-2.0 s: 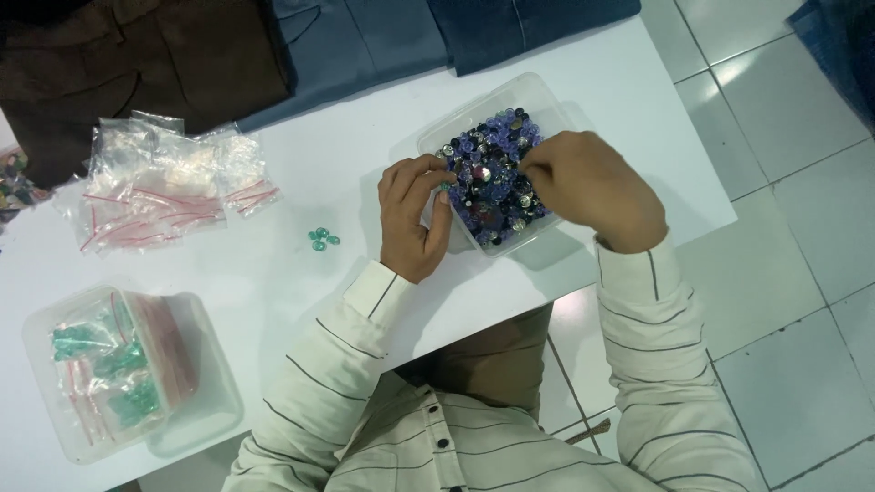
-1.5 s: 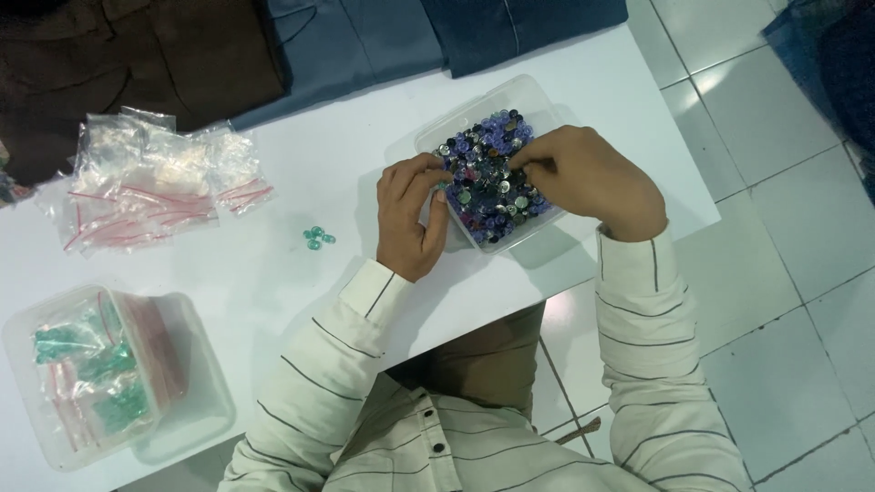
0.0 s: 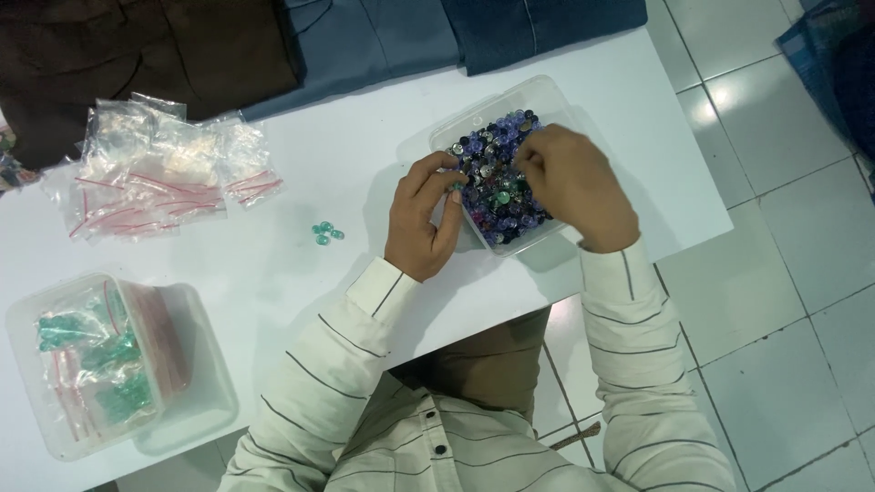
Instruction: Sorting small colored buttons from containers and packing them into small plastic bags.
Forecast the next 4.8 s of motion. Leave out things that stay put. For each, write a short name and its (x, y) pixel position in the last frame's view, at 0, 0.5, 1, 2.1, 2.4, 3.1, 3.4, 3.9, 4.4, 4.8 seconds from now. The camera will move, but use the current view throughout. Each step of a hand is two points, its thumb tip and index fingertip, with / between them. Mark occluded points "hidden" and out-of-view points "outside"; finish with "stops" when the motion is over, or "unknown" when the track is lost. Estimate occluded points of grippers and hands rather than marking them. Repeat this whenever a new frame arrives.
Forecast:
left hand: (452, 189)/(468, 180) (454, 189)/(470, 182) (452, 192)/(466, 180) (326, 269)/(318, 265) (321, 268)/(311, 259) (328, 263)/(310, 250) (350, 288)/(313, 263) (476, 245)/(494, 234) (502, 173)/(504, 178) (497, 152)/(502, 146)
right hand: (526, 164)/(519, 159) (514, 182)/(506, 172) (510, 175)/(500, 163) (333, 269)/(329, 265) (335, 266)/(328, 263) (347, 256)/(339, 235) (376, 294)/(368, 265) (566, 241)/(552, 218) (577, 167)/(562, 155) (549, 194)/(540, 189)

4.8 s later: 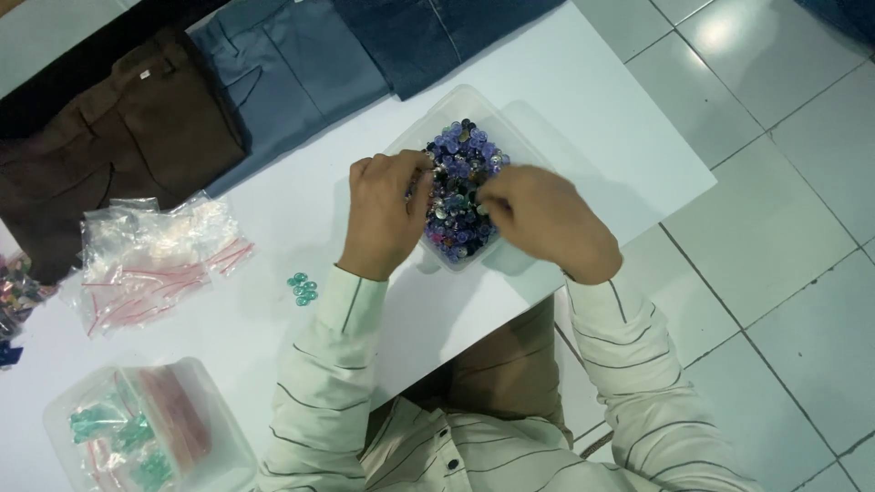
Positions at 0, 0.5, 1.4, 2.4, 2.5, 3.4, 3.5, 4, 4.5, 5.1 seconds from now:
left hand: (428, 176)/(432, 168) (402, 175)/(406, 166) (396, 179)/(403, 169) (395, 184)/(400, 174) (394, 186)/(399, 175) (356, 250)/(348, 247) (348, 270)/(341, 267) (291, 336)/(284, 334) (298, 336)/(271, 309) (291, 325)/(279, 302)
right hand: (486, 204)/(482, 199) (477, 183)/(456, 173) (463, 221)/(457, 214) (460, 196)/(453, 184) (458, 194)/(453, 184) (375, 232)/(362, 222) (344, 260)/(330, 252) (312, 320)/(302, 311) (320, 323)/(298, 285) (301, 322)/(288, 299)

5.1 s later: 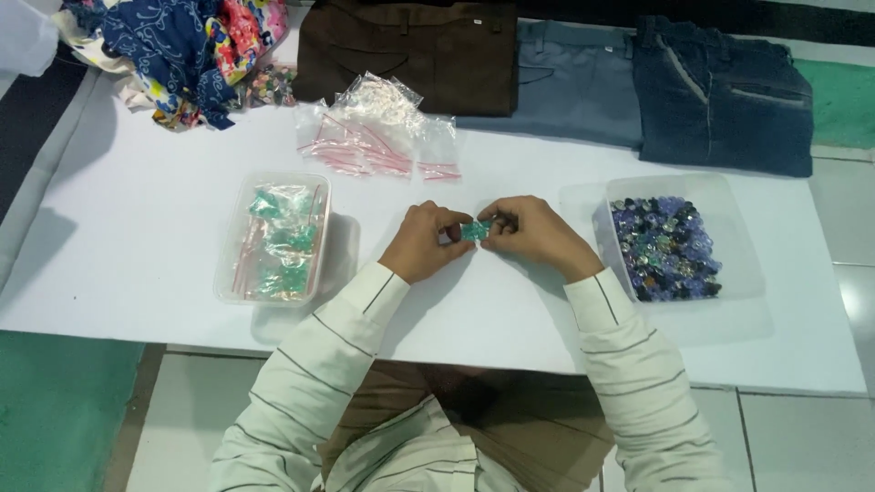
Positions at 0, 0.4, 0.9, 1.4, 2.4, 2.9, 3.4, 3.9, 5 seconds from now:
small clear zip bag with red seal: hidden hidden hidden hidden (515, 129) (505, 156) (500, 147) (504, 148) (505, 161)
left hand: (469, 245)/(471, 223) (437, 204)/(437, 194) (382, 169)/(383, 139) (382, 159)/(383, 146) (499, 149)/(503, 134) (501, 163)/(507, 155) (500, 168)/(505, 163) (493, 157)/(493, 162) (506, 183)/(522, 134)
right hand: (485, 247)/(480, 225) (498, 190)/(493, 191) (503, 197)/(496, 207) (501, 200)/(496, 208) (508, 143)/(511, 134) (506, 155)/(513, 148) (504, 157)/(501, 156) (514, 154)/(508, 160) (508, 161)/(505, 152)

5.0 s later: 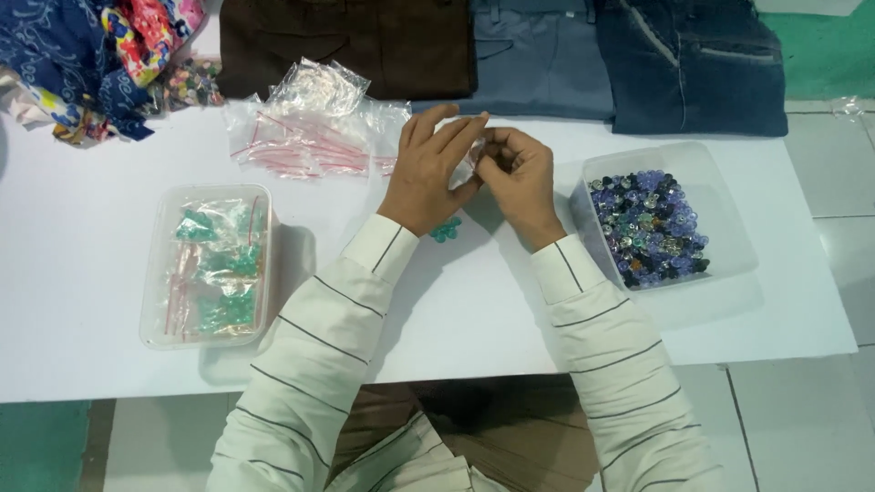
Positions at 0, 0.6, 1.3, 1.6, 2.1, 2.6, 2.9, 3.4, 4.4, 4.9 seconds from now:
small clear zip bag with red seal: (473, 150) (472, 156) (435, 125) (439, 128) (440, 130) (452, 142) (468, 155) (423, 124) (432, 132) (447, 142)
left hand: (477, 175)/(489, 119) (485, 172)/(483, 125) (455, 135)/(429, 91) (458, 136)/(432, 95) (458, 138)/(433, 98) (473, 149)/(450, 111) (488, 165)/(469, 123) (449, 129)/(417, 91) (459, 138)/(432, 101) (469, 148)/(449, 111)
right hand: (476, 151)/(472, 141) (485, 144)/(479, 137) (463, 210)/(436, 196) (454, 232)/(426, 218) (459, 222)/(444, 216) (484, 149)/(483, 141) (482, 145)/(481, 127) (449, 214)/(437, 199) (449, 227)/(443, 223) (462, 158)/(464, 151)

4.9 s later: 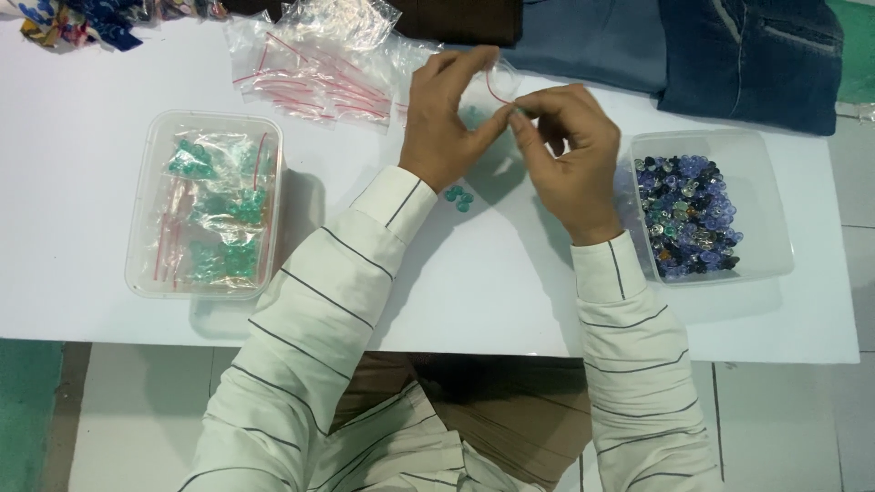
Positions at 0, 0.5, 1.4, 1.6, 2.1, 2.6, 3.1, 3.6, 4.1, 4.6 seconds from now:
small clear zip bag with red seal: (489, 93) (491, 87) (473, 78) (476, 76) (476, 83) (482, 86) (514, 117) (479, 75) (473, 77) (517, 115)
bunch of teal buttons: (458, 198) (458, 198) (458, 198) (458, 198) (458, 198) (458, 198) (501, 138) (465, 98) (472, 102) (506, 133)
left hand: (513, 104)/(497, 55) (513, 90)/(494, 47) (499, 84)/(478, 39) (500, 85)/(482, 40) (501, 94)/(483, 44) (505, 97)/(489, 49) (532, 131)/(528, 82) (503, 82)/(484, 34) (500, 82)/(473, 34) (537, 128)/(532, 80)
right hand: (511, 113)/(514, 105) (554, 96)/(551, 92) (466, 198)/(471, 198) (492, 178)/(482, 175) (477, 193)/(470, 182) (504, 136)/(503, 130) (536, 104)/(549, 79) (459, 208)/(454, 183) (514, 121)/(515, 109) (544, 102)/(551, 82)

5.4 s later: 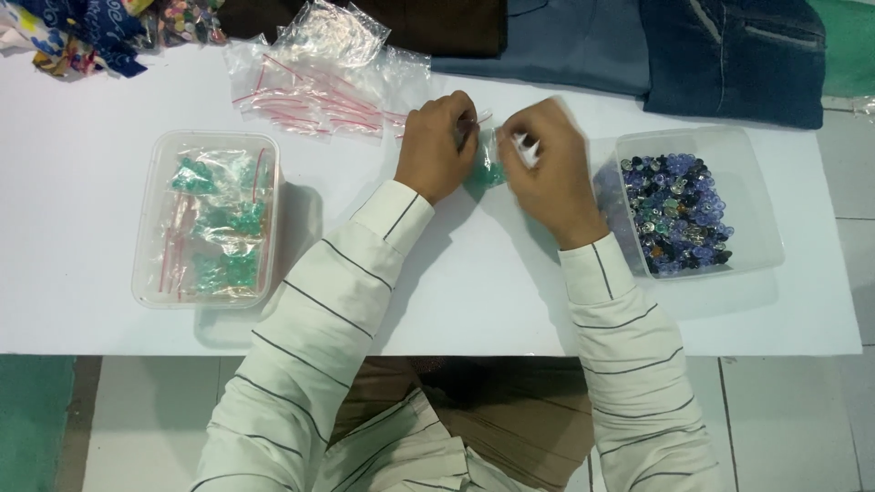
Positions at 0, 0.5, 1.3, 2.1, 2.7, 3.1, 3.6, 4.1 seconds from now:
small clear zip bag with red seal: (485, 150) (491, 150) (468, 185) (465, 234) (444, 226) (198, 245) (155, 224) (173, 218)
bunch of teal buttons: (485, 174) (490, 180) (480, 203) (471, 252) (419, 249) (169, 246) (127, 216) (142, 208)
left hand: (472, 129)/(471, 124) (485, 132)/(483, 123) (443, 164)/(438, 163) (457, 207)/(454, 201) (444, 240)/(437, 200) (221, 229)/(185, 188) (166, 224)/(166, 214) (192, 229)/(181, 212)
right hand: (504, 140)/(507, 143) (497, 153)/(507, 144) (486, 167)/(491, 158) (471, 205)/(473, 199) (489, 197)/(495, 203) (303, 243)/(269, 186) (216, 243)/(224, 230) (210, 256)/(227, 240)

